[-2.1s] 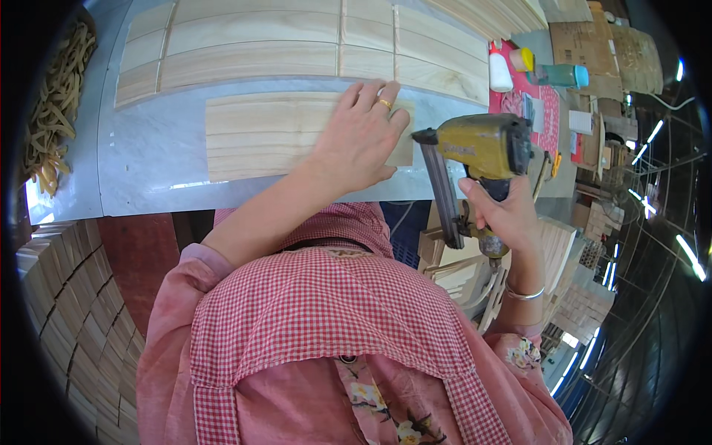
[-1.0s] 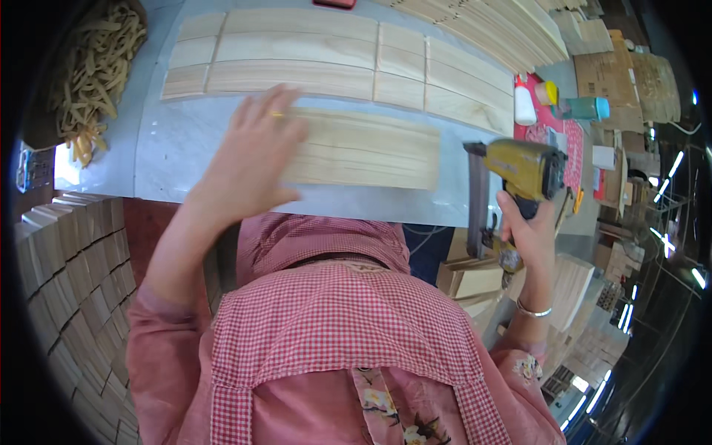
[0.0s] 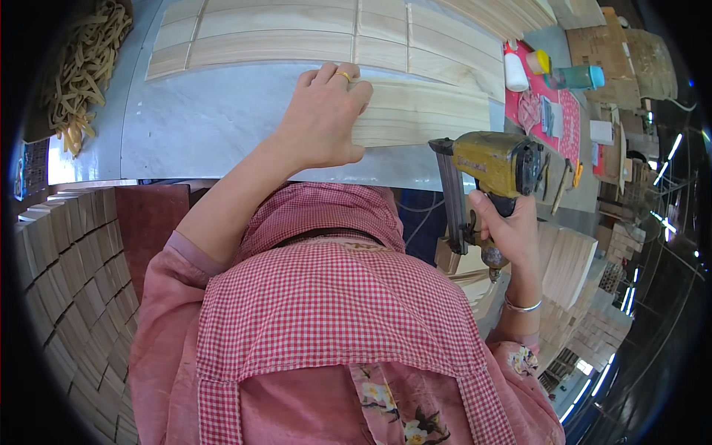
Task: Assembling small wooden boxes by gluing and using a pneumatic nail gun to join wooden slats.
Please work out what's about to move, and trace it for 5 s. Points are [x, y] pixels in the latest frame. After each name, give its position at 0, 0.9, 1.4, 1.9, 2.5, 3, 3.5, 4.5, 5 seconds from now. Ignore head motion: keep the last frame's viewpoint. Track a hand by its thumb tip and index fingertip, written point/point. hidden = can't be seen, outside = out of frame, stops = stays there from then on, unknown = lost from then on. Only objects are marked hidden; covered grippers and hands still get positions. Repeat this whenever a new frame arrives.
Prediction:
yellow pneumatic nail gun: [489, 172] [433, 177] [421, 175] [421, 135] [419, 120] [420, 77] [420, 76] [495, 94] [496, 97]
wooden box with bottom panel: [406, 115] [390, 108] [388, 107] [372, 99] [369, 97] [375, 112] [377, 110] [412, 116] [413, 117]
left hand: [351, 137]/[357, 99] [339, 150]/[337, 108] [344, 146]/[340, 103] [345, 147]/[338, 102] [314, 142]/[292, 105] [349, 129]/[316, 99] [347, 133]/[314, 102] [405, 143]/[409, 111] [408, 144]/[409, 114]
right hand: [475, 196]/[478, 204] [420, 208]/[429, 191] [408, 207]/[418, 192] [405, 175]/[417, 166] [411, 162]/[423, 155] [417, 118]/[429, 110] [421, 114]/[432, 113] [485, 122]/[490, 127] [486, 126]/[490, 136]

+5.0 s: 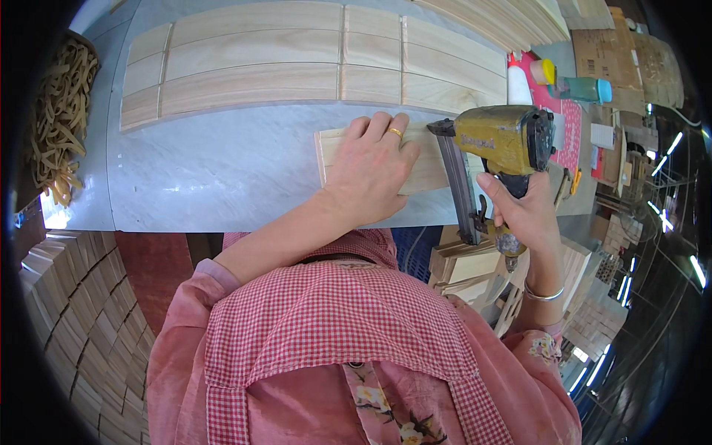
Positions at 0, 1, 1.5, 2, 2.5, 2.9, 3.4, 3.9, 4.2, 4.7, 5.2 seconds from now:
yellow pneumatic nail gun: [497, 148] [523, 159] [514, 163] [524, 185] stops
wooden box with bottom panel: [406, 159] [214, 152] [210, 169] [214, 208] [214, 180] [217, 178] [209, 170] [214, 171] [221, 157] stops
tan rubber band: hidden hidden hidden hidden hidden [258, 140] [254, 133] [260, 129] [259, 110] [259, 111] [157, 116]
left hand: [401, 185]/[402, 153] [188, 171]/[197, 151] [276, 228]/[269, 209] [260, 219]/[238, 172] [275, 227]/[269, 166] [280, 223]/[269, 168] [287, 227]/[268, 171] [234, 100]/[195, 60] [228, 79]/[186, 44] [229, 84]/[188, 48] [143, 106]/[143, 96]
right hand: [483, 178]/[487, 185] [515, 179]/[532, 168] [494, 162]/[507, 151] [294, 180]/[288, 174] [270, 157]/[270, 161] [281, 177]/[279, 180] [271, 157]/[259, 148] [268, 140]/[263, 136] [241, 82]/[246, 83] [218, 41]/[212, 43] [191, 78]/[207, 27]

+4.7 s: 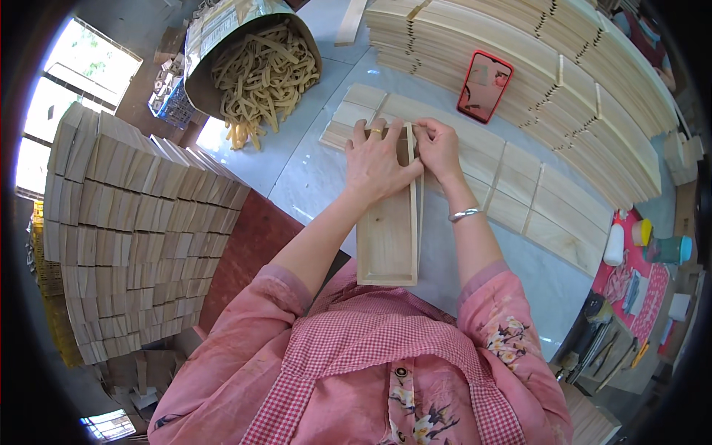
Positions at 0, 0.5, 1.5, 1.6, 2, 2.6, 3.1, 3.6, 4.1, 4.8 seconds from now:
wooden box with bottom panel: [387, 209] [391, 204] [396, 210] [395, 213] [403, 208] [402, 206] [392, 201] [99, 145] [49, 277] [52, 258]
tan rubber band: [423, 195] [354, 152] [358, 166] [361, 178] [352, 209] hidden hidden hidden hidden hidden
left hand: [414, 163]/[396, 121] [350, 138]/[349, 131] [356, 128]/[353, 134] [359, 140]/[358, 147] [342, 220]/[358, 225] [350, 239]/[344, 218] [375, 275]/[381, 256] [157, 271]/[134, 228] [42, 294]/[46, 286] [64, 273]/[52, 264]
right hand: [416, 128]/[411, 127] [393, 144]/[415, 114] [368, 163]/[390, 123] [369, 162]/[389, 123] [364, 153]/[388, 116] [377, 149]/[401, 116] [423, 266]/[426, 241] [341, 253]/[333, 191] [347, 260]/[340, 230] [355, 276]/[350, 257]

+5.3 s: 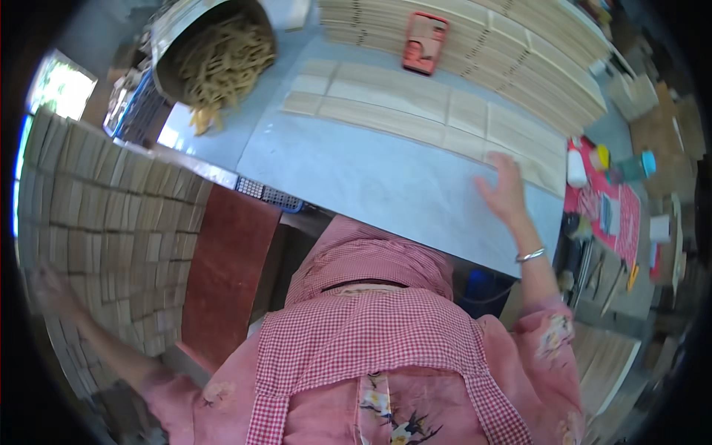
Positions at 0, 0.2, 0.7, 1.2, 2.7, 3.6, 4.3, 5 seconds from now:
grooved wooden slat frame: [423, 130] [416, 133] [406, 148] [417, 136] [421, 176] [419, 178] [406, 185] [417, 181]
right hand: [472, 178]/[480, 154] [516, 181]/[524, 162] [521, 204]/[523, 186] [531, 181]/[536, 172] [412, 202]/[427, 200] [371, 204]/[352, 180] [283, 127]/[273, 117] [269, 97]/[273, 97]

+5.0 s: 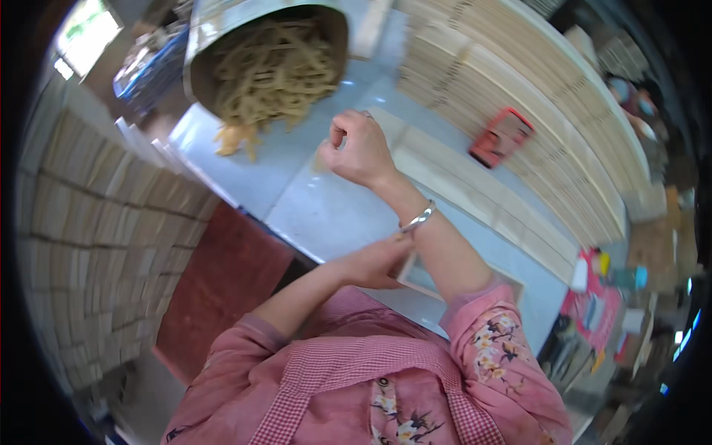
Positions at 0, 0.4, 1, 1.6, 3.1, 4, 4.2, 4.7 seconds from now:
tan rubber band: [320, 161] [486, 217] [430, 236] [442, 315] [428, 307] [453, 311] [443, 302] [441, 305]
left hand: [398, 286]/[426, 241] [397, 281]/[421, 218] [398, 283]/[420, 234] [392, 283]/[416, 226] [389, 288]/[393, 271] [410, 241]/[406, 243] [402, 244]/[397, 247] [416, 223]/[410, 230]
right hand: [338, 146]/[343, 149] [484, 211]/[489, 219] [420, 266]/[427, 260] [482, 343]/[483, 337] [470, 287]/[490, 264] [532, 304]/[526, 297] [517, 287]/[509, 290] [518, 287]/[510, 301]

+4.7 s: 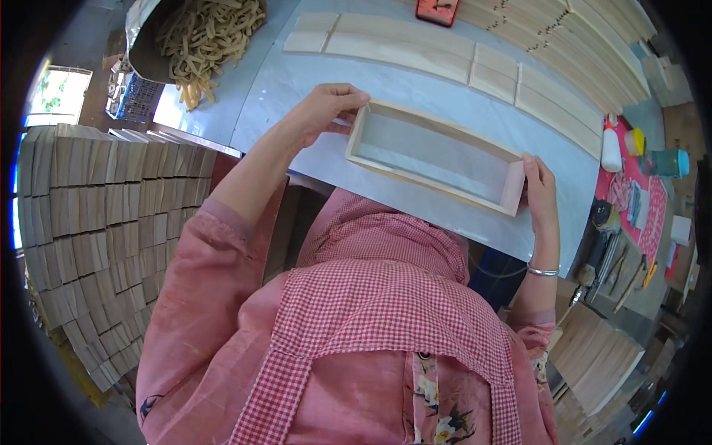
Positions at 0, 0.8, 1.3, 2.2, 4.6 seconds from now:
white glue bottle with red nozzle: [611, 149] [611, 149] [624, 159] [506, 141] [433, 113]
left hand: [367, 96]/[369, 108] [321, 157]/[327, 148] [299, 166]/[304, 154] [301, 165]/[310, 174] [320, 168]/[324, 178]
right hand: [528, 157]/[523, 178] [523, 190]/[523, 184] [618, 153]/[624, 168] [514, 161]/[541, 129] [425, 120]/[454, 90]

